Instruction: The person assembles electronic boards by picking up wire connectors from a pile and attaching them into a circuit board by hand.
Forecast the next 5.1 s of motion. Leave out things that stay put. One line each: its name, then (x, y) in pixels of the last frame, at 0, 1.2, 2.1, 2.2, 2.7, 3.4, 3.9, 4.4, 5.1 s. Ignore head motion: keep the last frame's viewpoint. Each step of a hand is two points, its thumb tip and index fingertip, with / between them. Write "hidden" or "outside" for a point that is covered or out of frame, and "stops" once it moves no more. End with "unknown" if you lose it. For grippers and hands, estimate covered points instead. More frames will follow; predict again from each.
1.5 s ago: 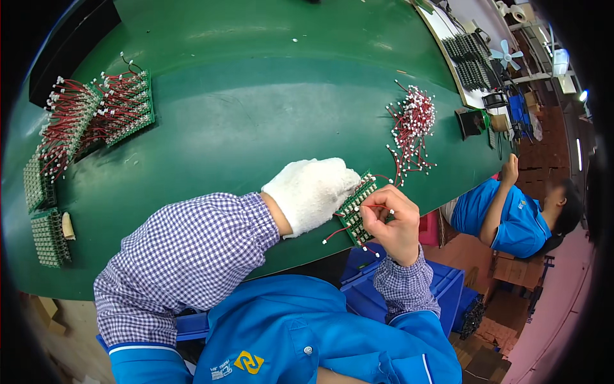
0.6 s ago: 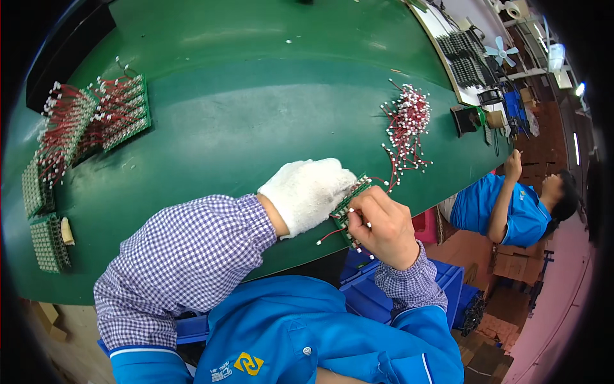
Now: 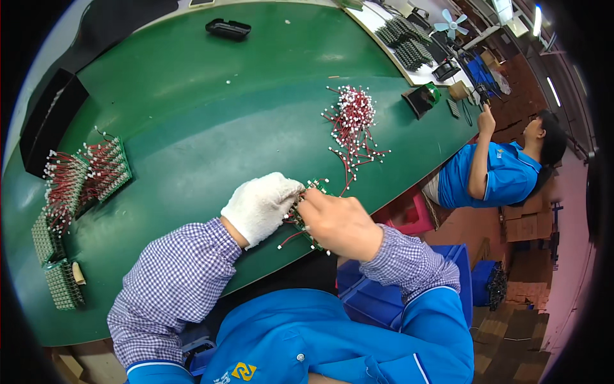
green circuit board with white sockets: (304, 213) (319, 216) (321, 215) (321, 215) (317, 217) (317, 218) stops
red wire with white connectors: hidden (371, 165) (375, 185) (376, 182) (336, 205) (336, 207) (333, 206) (328, 214) (333, 214)
right hand: (312, 214)/(307, 207) (381, 175)/(382, 170) (366, 191)/(366, 188) (364, 192)/(364, 190) (323, 213)/(323, 212) (326, 215)/(325, 214) (328, 212)/(324, 210) stops

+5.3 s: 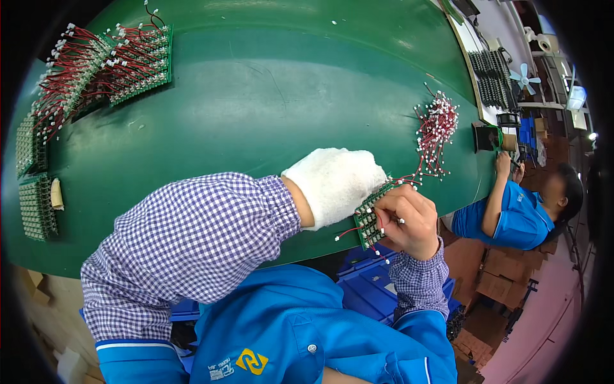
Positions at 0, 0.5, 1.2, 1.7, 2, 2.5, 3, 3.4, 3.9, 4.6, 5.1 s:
green circuit board with white sockets: (369, 215) (368, 226) (365, 241) (366, 223) (362, 223) (360, 230) (353, 230) (359, 225) (369, 233) (365, 228) (368, 226)
red wire with white connectors: (388, 213) (389, 207) (382, 212) (383, 212) (380, 212) (372, 212) (357, 197) (373, 202) (372, 199) (371, 206) (379, 206)
right hand: (383, 208)/(382, 207) (383, 210)/(382, 206) (374, 214)/(376, 208) (371, 216)/(376, 212) (373, 213)/(377, 211) (374, 210)/(376, 207) (363, 208)/(364, 206) (365, 210)/(369, 207) (369, 221)/(371, 220) (368, 235)/(370, 234) (392, 215)/(389, 224)

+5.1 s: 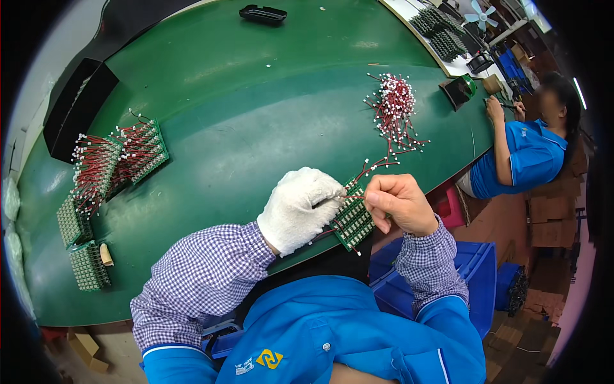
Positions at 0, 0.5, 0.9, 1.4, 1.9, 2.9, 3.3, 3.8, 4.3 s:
red wire with white connectors: (353, 197) (360, 187) (384, 202) (369, 213) (368, 207) (341, 210) hidden hidden hidden
red wire with white connectors: hidden hidden hidden hidden hidden hidden (382, 164) (389, 166) (405, 166)
left hand: (335, 202)/(341, 196) (334, 196)/(338, 191) (329, 215)/(336, 209) (326, 212)/(335, 206) (332, 209)/(339, 202) (327, 208)/(333, 201) (319, 201)/(328, 196) stops
right hand: (369, 200)/(368, 209) (350, 193)/(350, 189) (374, 208)/(376, 203) (361, 215)/(360, 212) (360, 212)/(359, 209) (351, 211)/(348, 206) (364, 200)/(361, 192) (402, 171)/(402, 167) (409, 174)/(406, 167)

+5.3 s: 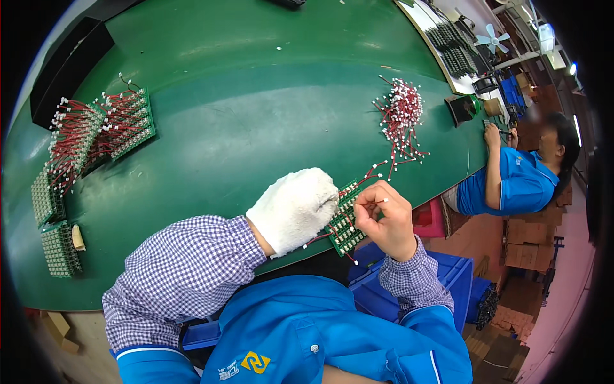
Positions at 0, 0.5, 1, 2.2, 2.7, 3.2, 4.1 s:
red wire with white connectors: (371, 203) (360, 208) (360, 207) hidden hidden hidden hidden
red wire with white connectors: (391, 167) (391, 167) (391, 167) (388, 168) (399, 172) (401, 187) (369, 211)
right hand: (359, 209)/(360, 208) (355, 214)/(355, 211) (354, 215)/(355, 211) (387, 183)/(391, 182) (395, 184)/(397, 179) (390, 191)/(391, 184) (361, 215)/(359, 209)

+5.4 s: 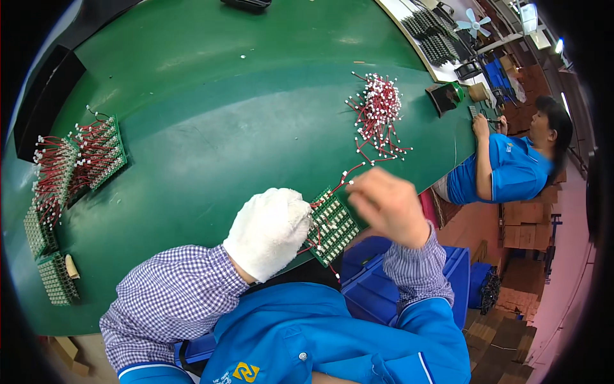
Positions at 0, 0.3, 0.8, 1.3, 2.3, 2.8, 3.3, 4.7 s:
red wire with white connectors: (355, 167) (355, 165) (371, 164) (376, 181) (350, 208) (343, 211) (317, 214) hidden
right hand: (359, 194)/(353, 188) (370, 165)/(368, 158) (378, 182)/(374, 173) (369, 185)/(369, 182) (341, 218)/(341, 215) (345, 222)/(341, 217) (333, 217)/(329, 213) outside/(462, 361)

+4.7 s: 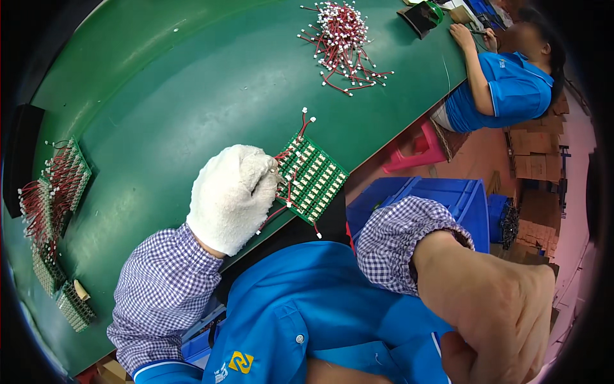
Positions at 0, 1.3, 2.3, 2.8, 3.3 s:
red wire with white connectors: (336, 88) (336, 88) (351, 97) (362, 106) (352, 109)

